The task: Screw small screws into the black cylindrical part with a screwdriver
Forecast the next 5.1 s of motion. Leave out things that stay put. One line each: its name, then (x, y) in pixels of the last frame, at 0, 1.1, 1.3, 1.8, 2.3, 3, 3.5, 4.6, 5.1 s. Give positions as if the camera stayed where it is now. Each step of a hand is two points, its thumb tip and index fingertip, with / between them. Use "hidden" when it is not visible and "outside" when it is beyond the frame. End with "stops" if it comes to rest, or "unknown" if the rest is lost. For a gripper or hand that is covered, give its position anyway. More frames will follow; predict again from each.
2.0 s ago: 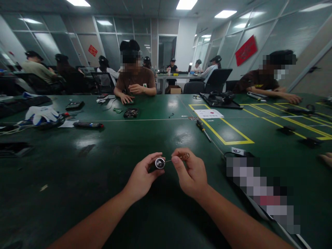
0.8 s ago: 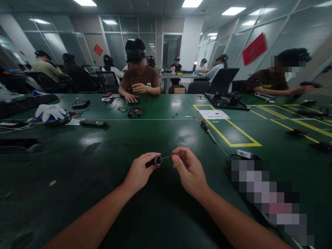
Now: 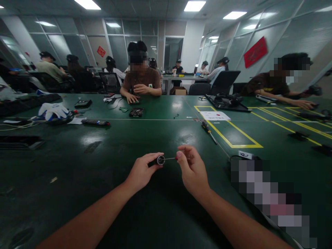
small red-handled screwdriver: (176, 158) (179, 153) (180, 152) (176, 155) (176, 155) (177, 153) (172, 158) (178, 152) (174, 154)
right hand: (178, 152)/(177, 150) (184, 144)/(179, 149) (187, 145)/(181, 149) (179, 151)/(174, 153) (179, 152)/(174, 153) (182, 148)/(178, 150) (170, 159)/(169, 157) (184, 144)/(181, 147) (178, 152)/(174, 151)

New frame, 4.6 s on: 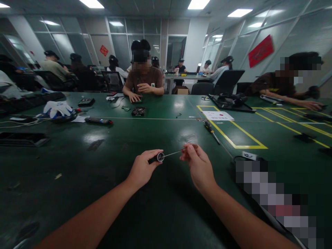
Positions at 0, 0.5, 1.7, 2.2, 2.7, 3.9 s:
right hand: (188, 144)/(184, 147) (181, 152)/(177, 150) (180, 150)/(176, 150) (187, 146)/(182, 148) (183, 150)/(178, 150) (182, 149)/(177, 149)

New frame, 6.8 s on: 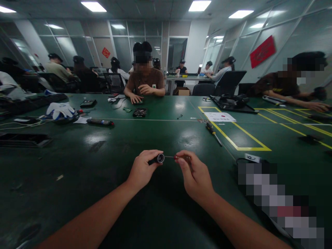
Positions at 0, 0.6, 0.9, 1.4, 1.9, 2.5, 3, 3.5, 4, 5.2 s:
right hand: (180, 158)/(176, 155) (179, 160)/(175, 157) (180, 158)/(177, 156) (180, 157)/(176, 155) (181, 158)/(177, 154) (179, 157)/(176, 155) (181, 156)/(177, 153) (180, 152)/(180, 155) (187, 145)/(184, 151) (185, 146)/(181, 153)

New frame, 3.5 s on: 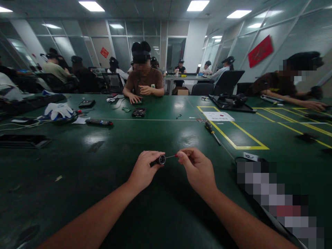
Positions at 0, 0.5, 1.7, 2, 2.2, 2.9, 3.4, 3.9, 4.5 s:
black cylindrical part with silver rim: (160, 160) (158, 158) (158, 156) stops
left hand: (160, 163)/(165, 154) (159, 161)/(163, 151) (158, 160)/(162, 150) (159, 160)/(162, 149) (158, 160)/(162, 149) (158, 159)/(161, 149) stops
right hand: (179, 152)/(178, 155) (186, 145)/(182, 151) (183, 146)/(180, 152) (185, 147)/(182, 149) (184, 147)/(181, 149) (185, 147)/(182, 150) (184, 149)/(180, 149) stops

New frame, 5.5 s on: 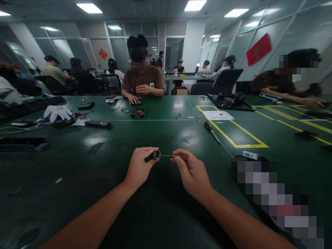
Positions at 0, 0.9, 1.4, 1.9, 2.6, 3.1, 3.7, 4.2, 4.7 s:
right hand: (176, 157)/(172, 155) (180, 153)/(176, 150) (177, 155)/(173, 154) (180, 154)/(176, 152) (180, 151)/(176, 150) (180, 149)/(178, 150) (182, 148)/(178, 149) (178, 151)/(173, 152) (180, 149)/(178, 151)

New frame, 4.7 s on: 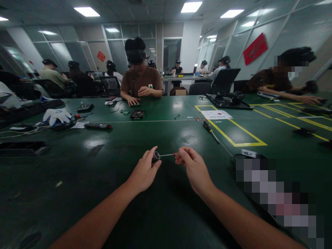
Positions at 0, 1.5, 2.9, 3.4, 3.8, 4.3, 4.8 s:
right hand: (180, 149)/(178, 151) (184, 145)/(181, 148) (181, 147)/(179, 149) (182, 147)/(180, 148) (178, 151)/(176, 149) (183, 146)/(179, 150) (185, 144)/(183, 150)

